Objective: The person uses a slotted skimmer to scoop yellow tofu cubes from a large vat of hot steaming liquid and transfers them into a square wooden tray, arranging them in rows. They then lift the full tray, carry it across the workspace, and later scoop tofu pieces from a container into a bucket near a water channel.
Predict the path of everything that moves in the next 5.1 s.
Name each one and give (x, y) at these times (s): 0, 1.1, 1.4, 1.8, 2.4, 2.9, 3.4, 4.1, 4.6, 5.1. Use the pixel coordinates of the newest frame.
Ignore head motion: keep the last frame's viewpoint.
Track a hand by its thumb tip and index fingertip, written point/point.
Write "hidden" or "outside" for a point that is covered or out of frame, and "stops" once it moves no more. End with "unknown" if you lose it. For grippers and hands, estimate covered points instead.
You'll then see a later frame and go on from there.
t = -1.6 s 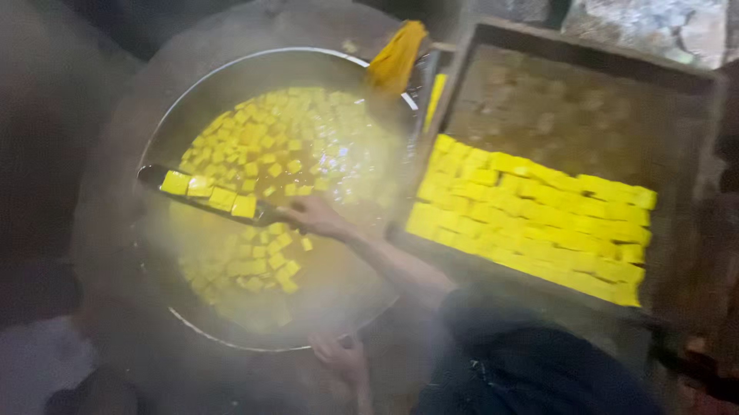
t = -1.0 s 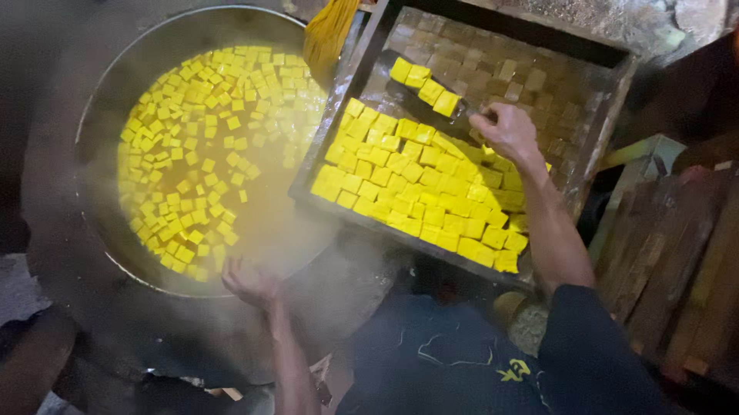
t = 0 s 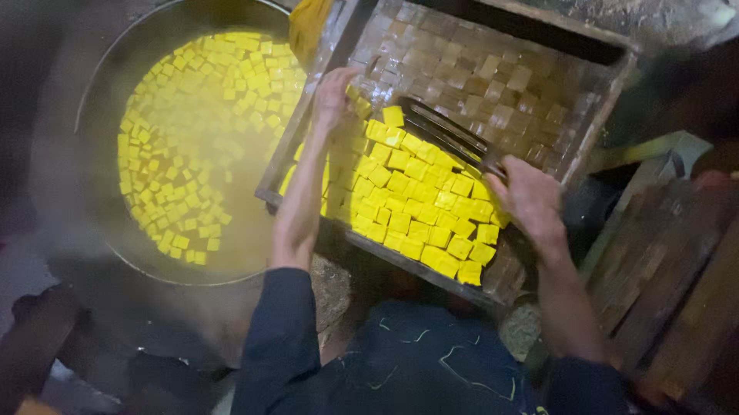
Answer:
black slotted skimmer: (454, 137) (420, 102) (460, 136) (379, 71) (234, 186) (178, 150) (113, 126) (468, 134) (456, 134) (445, 134)
scoop of yellow tofu cubes: hidden hidden hidden hidden hidden (170, 145) (87, 100) (448, 118) (425, 117) (416, 130)
left hand: (352, 83)/(361, 61) (240, 214)/(238, 204) (223, 302)/(216, 296) (224, 272)/(221, 266) (238, 264)/(219, 259) (245, 268)/(228, 265) (240, 275)/(224, 270) (283, 190)/(270, 183) (381, 109)/(356, 89) (320, 154)/(310, 146)
right hand: (489, 179)/(506, 174) (451, 141)/(463, 137) (500, 184)/(518, 179) (434, 150)/(443, 141) (243, 196)/(258, 204) (188, 161)/(206, 163) (181, 150)/(192, 155) (518, 168)/(532, 162) (502, 162)/(517, 156) (487, 179)/(499, 171)

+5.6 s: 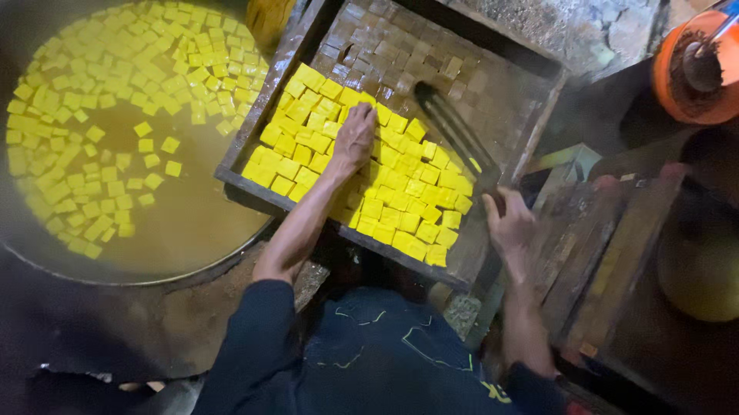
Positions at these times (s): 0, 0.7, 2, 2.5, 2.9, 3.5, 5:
black slotted skimmer: (456, 136) (338, 139) (88, 83) (281, 82) (491, 153) (549, 140) (178, 180)
scoop of yellow tofu cubes: hidden hidden (70, 62) (252, 52) (474, 136) (468, 155) hidden
left hand: (372, 122)/(377, 110) (310, 176)/(306, 160) (216, 259)/(200, 255) (188, 269)/(180, 267) (204, 219)/(199, 212) (471, 165)/(470, 145) (217, 242)/(183, 237)
right hand: (485, 199)/(498, 193) (379, 197)/(380, 194) (112, 115)/(131, 125) (343, 135)/(344, 136) (527, 191)/(536, 190) (557, 206)/(560, 209) (196, 193)/(208, 202)

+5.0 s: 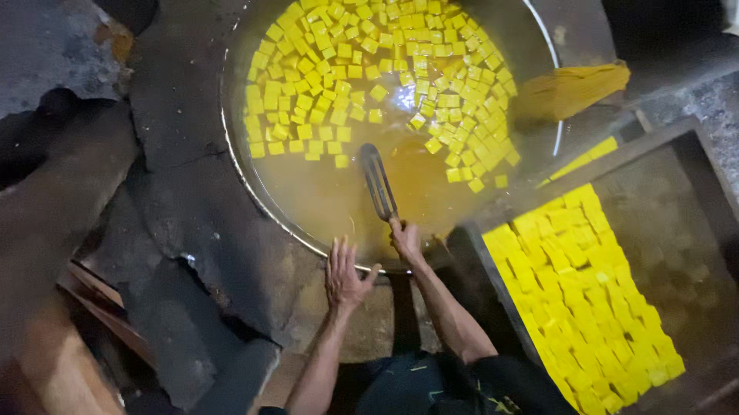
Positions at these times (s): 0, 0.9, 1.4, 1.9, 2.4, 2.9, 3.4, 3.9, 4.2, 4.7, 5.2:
black slotted skimmer: (380, 188) (366, 148) (346, 127) (420, 102) (640, 258) (629, 257) (672, 316) (572, 228) (375, 203) (409, 169) (433, 101)
scoop of yellow tofu cubes: hidden (367, 153) (341, 117) (415, 82) (658, 255) (619, 240) (600, 224) hidden hidden hidden hidden
left hand: (379, 265)/(353, 238) (380, 270)/(356, 245) (379, 269)/(356, 248) (359, 263)/(346, 250) (397, 238)/(394, 225) (561, 215)/(569, 205) (627, 262)/(637, 242) (388, 242)/(379, 230) (338, 259)/(326, 249) (358, 266)/(341, 250) (359, 272)/(345, 257)
right hand: (388, 210)/(387, 220) (378, 185)/(380, 197) (358, 149)/(365, 156) (446, 175)/(435, 182) (648, 309)/(646, 310) (634, 309)/(648, 311) (653, 379)/(662, 385) (549, 315)/(548, 310) (397, 244)/(396, 253) (403, 172)/(402, 185) (421, 128)/(427, 136)

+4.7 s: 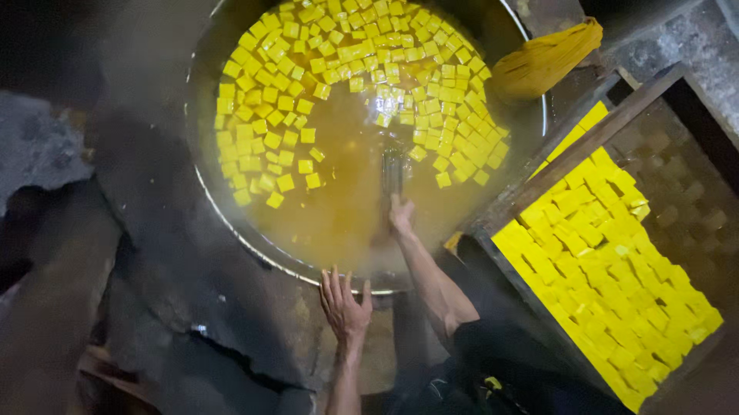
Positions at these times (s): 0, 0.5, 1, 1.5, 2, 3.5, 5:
black slotted skimmer: (394, 173) (403, 100) (356, 148) (307, 84) (450, 105) (730, 323) (358, 151)
scoop of yellow tofu cubes: hidden (407, 64) (353, 144) (297, 64) (446, 80) (648, 273) hidden
left hand: (367, 283)/(346, 270) (369, 288)/(351, 276) (367, 285)/(347, 273) (363, 288)/(346, 280) (337, 281)/(319, 270) (685, 268)/(684, 250) (384, 283)/(362, 271)
right hand: (389, 178)/(391, 190) (397, 129)/(404, 136) (360, 157)/(369, 165) (321, 102)/(323, 118) (483, 175)/(468, 180) (705, 380)/(703, 377) (355, 151)/(371, 155)

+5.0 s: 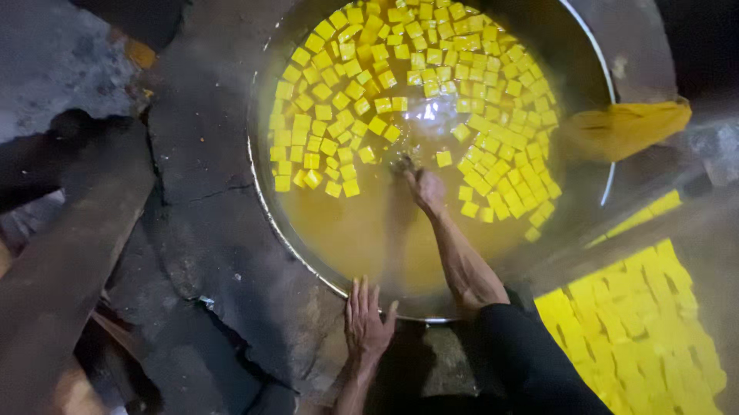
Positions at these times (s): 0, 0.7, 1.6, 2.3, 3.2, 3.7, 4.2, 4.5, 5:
black slotted skimmer: (403, 164) (452, 75) outside outside outside outside (490, 304) (432, 242) (446, 159)
scoop of yellow tofu cubes: hidden (455, 39) outside outside outside outside hidden hidden hidden
left hand: (393, 304)/(373, 285) (376, 295)/(359, 280) (484, 281)/(481, 270) outside/(734, 409) outside/(711, 413) (720, 408)/outside (366, 286)/(348, 271) (369, 301)/(345, 282) (368, 311)/(345, 293)
right hand: (400, 163)/(414, 171) (460, 150)/(466, 152) outside outside outside outside (511, 340)/(497, 340) (426, 262)/(415, 282) (437, 171)/(424, 186)

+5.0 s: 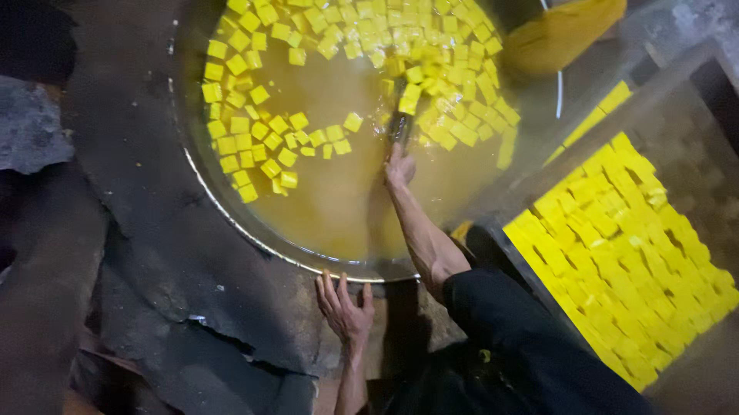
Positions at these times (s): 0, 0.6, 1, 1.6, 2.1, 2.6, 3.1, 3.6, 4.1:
black slotted skimmer: (403, 115) (368, 111) (348, 31) (601, 77) (679, 184) (723, 205) (707, 234) outside (639, 159)
scoop of yellow tofu cubes: (410, 96) (367, 120) (342, 13) (626, 53) (711, 186) (691, 193) (686, 187) (678, 176) hidden
left hand: (367, 284)/(341, 272) (367, 283)/(342, 272) (365, 283)/(341, 273) (341, 282)/(328, 274) (393, 243)/(384, 237) (645, 192)/(657, 177) (729, 178)/outside (698, 214)/(726, 181) (396, 240)/(383, 233)
right hand: (397, 129)/(389, 149) (374, 140)/(379, 159) (348, 56)/(349, 82) (613, 152)/(595, 161) (698, 232)/(694, 234) (707, 260)/(719, 265) (708, 288)/(728, 292) outside (614, 245)/(607, 241)

